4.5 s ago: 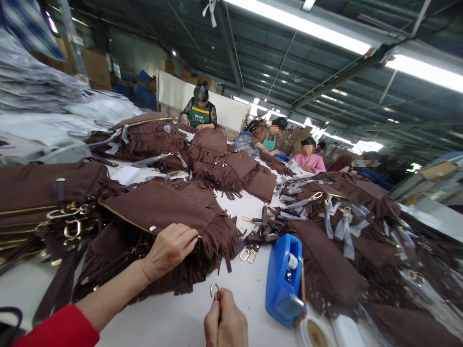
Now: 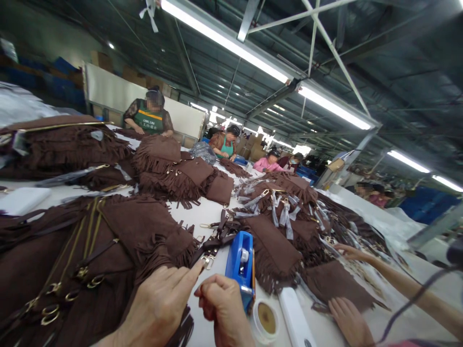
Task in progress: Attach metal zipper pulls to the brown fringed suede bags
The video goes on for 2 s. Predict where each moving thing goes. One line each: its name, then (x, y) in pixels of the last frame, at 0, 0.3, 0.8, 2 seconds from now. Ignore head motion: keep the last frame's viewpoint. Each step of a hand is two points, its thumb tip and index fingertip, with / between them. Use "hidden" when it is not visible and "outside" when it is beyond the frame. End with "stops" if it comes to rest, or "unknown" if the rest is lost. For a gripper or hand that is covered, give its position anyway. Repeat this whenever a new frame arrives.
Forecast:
brown fringed suede bag: (152, 294) (151, 293) (148, 292) (144, 305)
metal ring zipper pull: (211, 274) (209, 273) (205, 273) (192, 288)
left hand: (188, 279)/(203, 263) (183, 282)/(202, 263) (183, 291)/(201, 273) (185, 277)/(187, 287)
right hand: (206, 292)/(199, 295) (216, 263)/(212, 272) (211, 271)/(211, 278) (198, 291)/(195, 294)

